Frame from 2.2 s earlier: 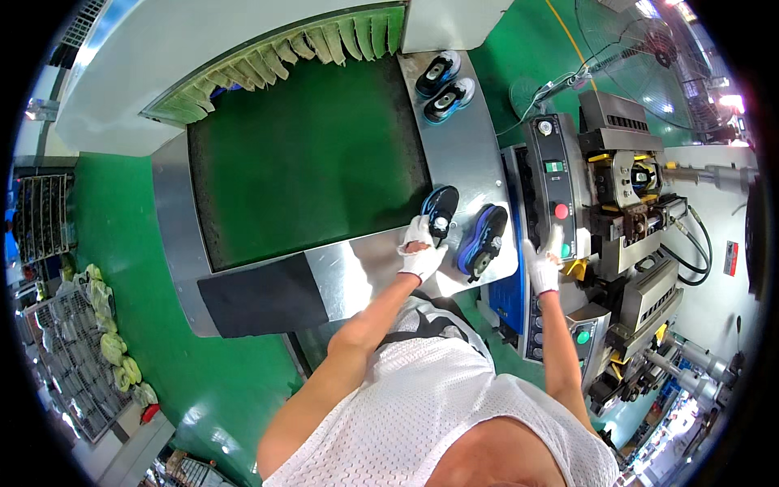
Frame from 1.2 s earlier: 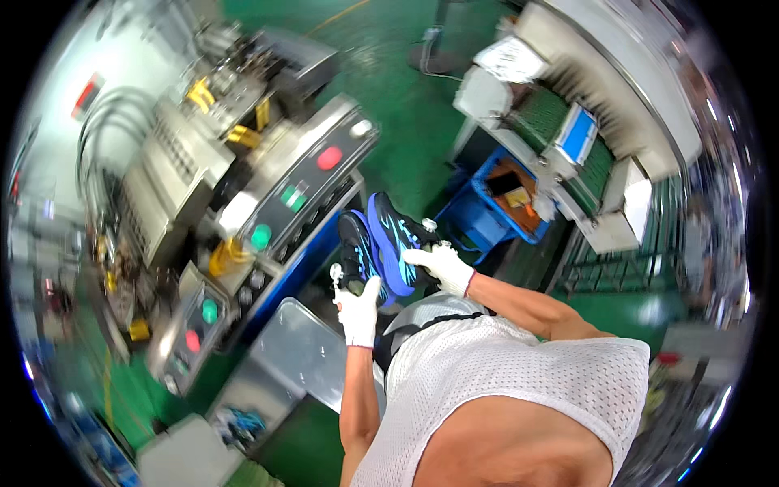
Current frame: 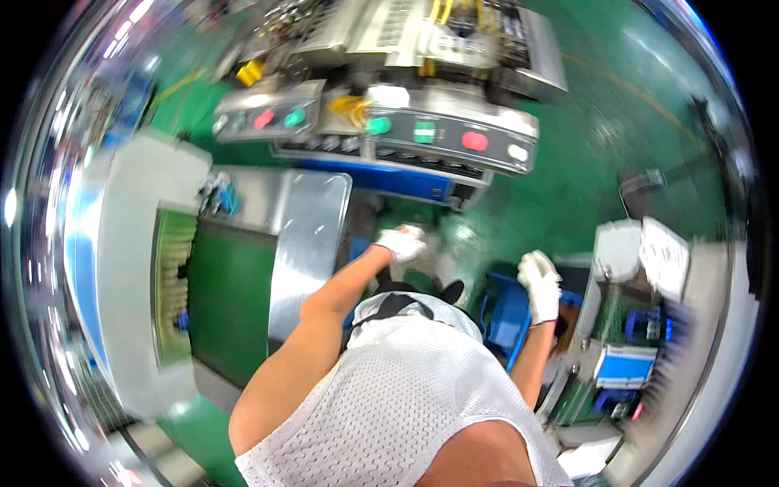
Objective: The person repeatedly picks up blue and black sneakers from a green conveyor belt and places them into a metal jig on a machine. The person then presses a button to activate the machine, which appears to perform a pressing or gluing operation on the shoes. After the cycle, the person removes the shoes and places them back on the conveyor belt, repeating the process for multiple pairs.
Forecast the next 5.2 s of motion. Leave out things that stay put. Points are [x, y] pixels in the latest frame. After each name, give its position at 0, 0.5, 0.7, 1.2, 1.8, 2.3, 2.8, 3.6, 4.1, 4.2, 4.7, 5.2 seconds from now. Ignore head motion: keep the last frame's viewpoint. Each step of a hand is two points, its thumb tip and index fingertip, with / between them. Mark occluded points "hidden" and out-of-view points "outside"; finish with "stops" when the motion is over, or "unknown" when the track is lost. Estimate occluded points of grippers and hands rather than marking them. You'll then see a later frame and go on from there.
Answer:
black and blue sneaker: [181, 320] [181, 320] [181, 320] [191, 336] [208, 311] [285, 186] [488, 122] [492, 53] [472, 50] [477, 42] [491, 31] [491, 31]
black and blue sneaker: hidden hidden hidden hidden hidden [366, 26] [463, 25] [429, 32] [285, 231] [284, 234] [301, 216] [310, 225]
left hand: [418, 249]/[413, 243] [253, 312]/[245, 311] [246, 320]/[235, 319] [191, 341]/[192, 346] [227, 317]/[222, 317] [304, 184]/[295, 163] [455, 47]/[441, 34] [427, 46]/[416, 33] [287, 246]/[271, 240] [291, 240]/[275, 236] [323, 221]/[300, 223] [213, 257]/[209, 255]
right hand: [529, 265]/[536, 255] [435, 234]/[442, 222] [422, 230]/[430, 217] [414, 224]/[424, 218] [323, 252]/[328, 236] [320, 207]/[336, 187] [489, 163]/[487, 159] [496, 75]/[500, 76] [456, 46]/[472, 52] [465, 42]/[478, 47] [399, 148]/[389, 115] [317, 233]/[317, 201]

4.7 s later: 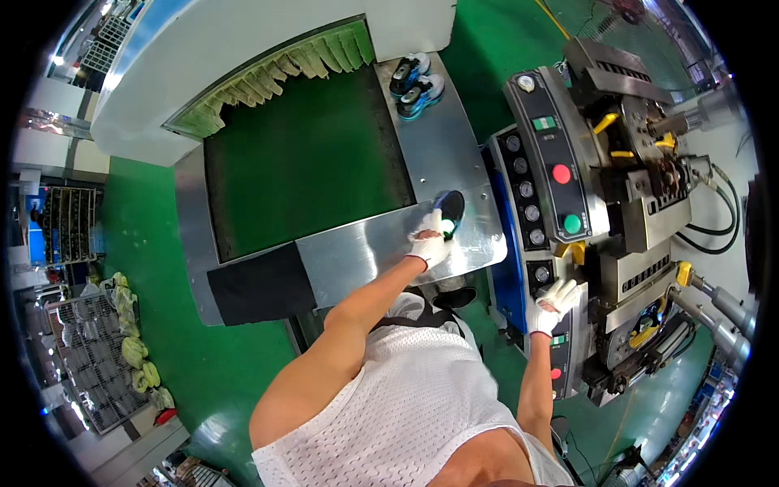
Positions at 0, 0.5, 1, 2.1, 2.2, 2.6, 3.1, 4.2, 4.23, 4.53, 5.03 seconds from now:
black and blue sneaker: [447, 215] [442, 230] [448, 237] [438, 222] stops
black and blue sneaker: hidden hidden hidden [361, 181] [393, 194] [516, 222] [611, 283] [616, 143] [617, 150] [607, 150] [617, 148]
black and blue sneaker: hidden hidden hidden hidden hidden [662, 165] [646, 153] [457, 156] [446, 160] [396, 208] [390, 202]
left hand: [452, 242]/[436, 210] [339, 113]/[337, 104] [274, 83]/[264, 78] [354, 185]/[341, 174] [373, 196]/[364, 182] [536, 197]/[524, 165] [628, 154]/[628, 125] [433, 172]/[423, 148] [423, 179]/[412, 156] [379, 227]/[364, 206] [386, 233]/[366, 222]
right hand: [546, 291]/[574, 275] [439, 246]/[470, 229] [446, 242]/[465, 226] [430, 224]/[460, 215] [442, 224]/[462, 214] [502, 267]/[502, 264] [602, 311]/[605, 281] [622, 133]/[625, 136] [620, 137]/[624, 142] [610, 138]/[615, 145] [613, 131]/[613, 134]

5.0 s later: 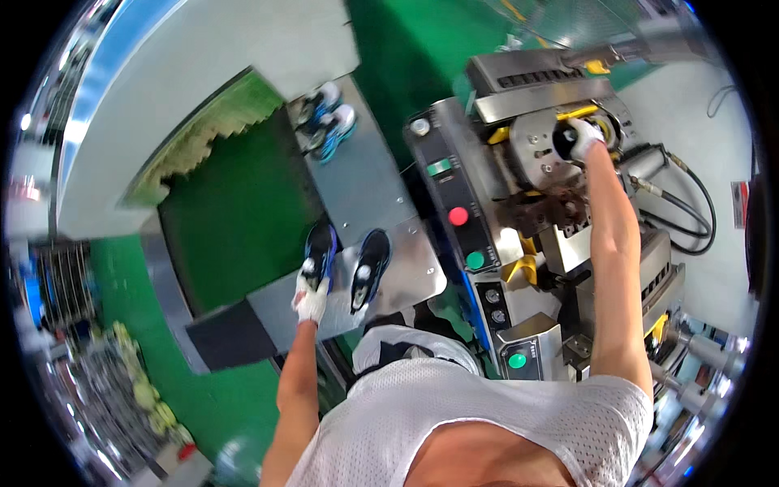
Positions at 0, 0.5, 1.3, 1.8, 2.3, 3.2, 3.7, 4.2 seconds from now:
black and blue sneaker: [369, 269] [369, 269] [390, 291] [440, 475] outside hidden hidden hidden
black and blue sneaker: [319, 256] [326, 255] [368, 270] [455, 454] outside hidden hidden hidden
left hand: [325, 283]/[306, 273] [343, 281]/[323, 262] [363, 293]/[353, 265] [428, 440]/[451, 421] outside [275, 255]/[270, 246] [232, 176]/[225, 164] [211, 128]/[205, 127]
right hand: [564, 119]/[566, 121] [469, 263]/[497, 231] [383, 300]/[394, 301] [425, 465]/[427, 459] outside [434, 371]/[446, 361] [376, 297]/[393, 281] [346, 279]/[363, 252]

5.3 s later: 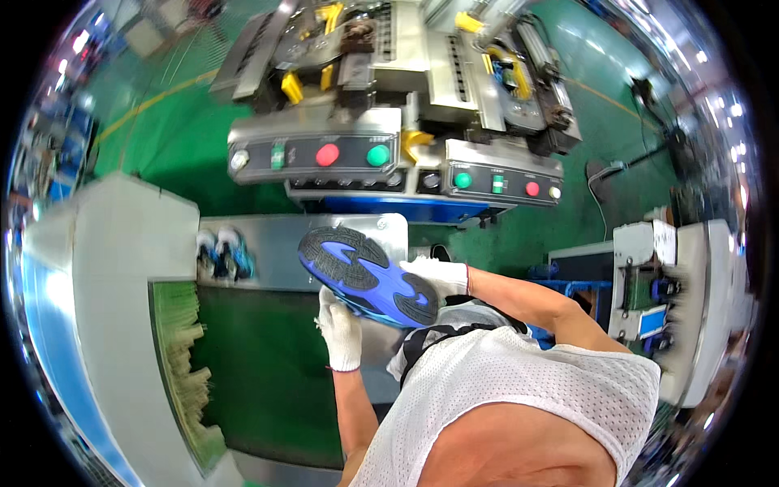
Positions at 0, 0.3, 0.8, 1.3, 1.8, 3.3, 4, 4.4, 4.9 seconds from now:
black and blue sneaker: [505, 73] [505, 73] [510, 76] [505, 73] [420, 232] [362, 257] [372, 253] stops
black and blue sneaker: [368, 276] [470, 204] [584, 171] [575, 163] [496, 80] hidden hidden hidden hidden
left hand: [340, 294]/[335, 279] [465, 161]/[451, 135] [510, 80]/[488, 71] [502, 69]/[482, 65] [424, 251]/[384, 240] [182, 373]/[184, 384] [185, 349]/[179, 354] [183, 350]/[178, 354] [184, 356]/[177, 359]
right hand: [397, 265]/[384, 280] [495, 215]/[462, 210] [597, 191]/[572, 177] [582, 181]/[576, 183] [492, 73]/[498, 75] [366, 255]/[360, 234] [375, 252]/[365, 231] stops

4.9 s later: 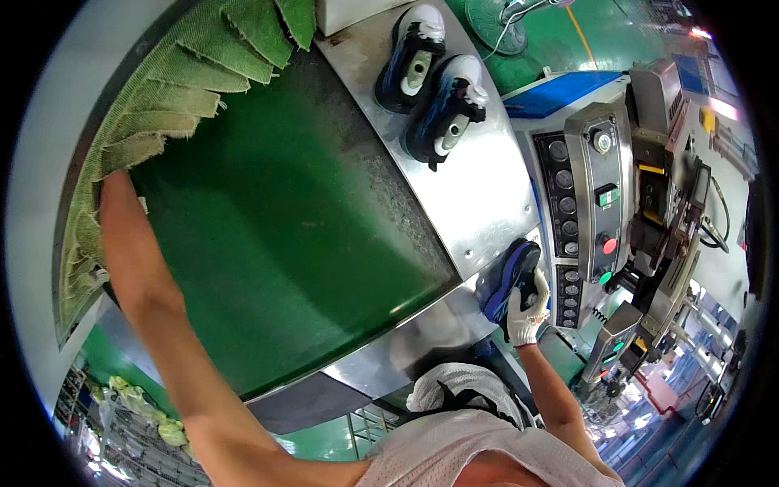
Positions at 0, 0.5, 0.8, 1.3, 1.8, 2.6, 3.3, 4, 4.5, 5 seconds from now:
black and blue sneaker: hidden hidden hidden [716, 258] [691, 191] [710, 243] [468, 293] [464, 287] [478, 299] [480, 291]
black and blue sneaker: hidden [338, 256] [351, 269] [591, 353] [648, 329] [687, 241] [637, 127] [647, 128] [694, 181] hidden
left hand: [142, 110]/[129, 105] [329, 281]/[317, 266] [360, 282]/[339, 260] [581, 359]/[605, 330] [680, 178]/[689, 150] [683, 224]/[692, 186] [441, 308]/[412, 295] [444, 291]/[412, 281] [475, 291]/[450, 276] [461, 293]/[444, 270]
right hand: [518, 291]/[538, 272] [503, 281]/[525, 265] [503, 289]/[524, 263] [613, 360]/[594, 353] [641, 367]/[645, 330] [692, 264]/[688, 252] [646, 128]/[643, 129] [656, 119]/[657, 119] [577, 256]/[607, 231] [494, 286]/[518, 273]

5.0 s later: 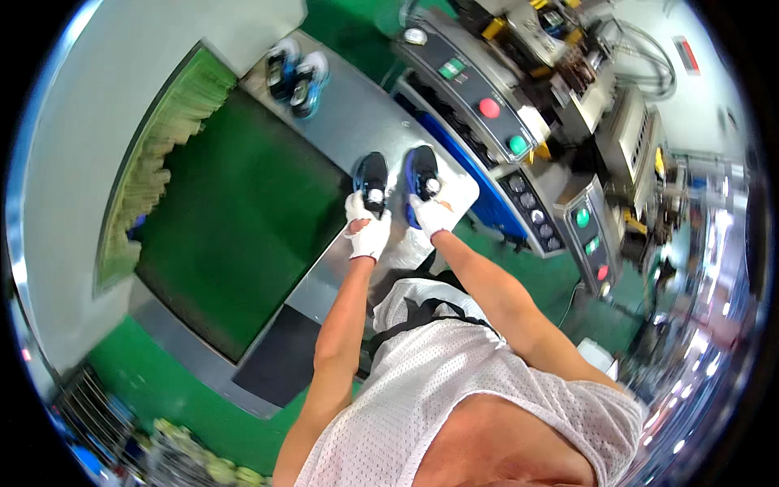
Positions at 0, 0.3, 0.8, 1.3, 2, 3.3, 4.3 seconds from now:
black and blue sneaker: [422, 183] [447, 205] [557, 364] [540, 446] [563, 448] stops
black and blue sneaker: [371, 185] [428, 190] [568, 347] [587, 419] stops
black and blue sneaker: [138, 224] [138, 224] [138, 224] [138, 224] [138, 224] [142, 221] [573, 252]
left hand: [386, 211]/[359, 191] [416, 214]/[395, 189] [528, 336]/[533, 298] [564, 403]/[578, 393] [415, 213]/[404, 208] [133, 231]/[132, 234] [602, 220]/[618, 200]
right hand: [414, 197]/[438, 184] [441, 216]/[459, 212] [537, 366]/[530, 367] [530, 438]/[522, 450] [534, 313]/[538, 302] [485, 256]/[492, 249] [562, 258]/[558, 236]

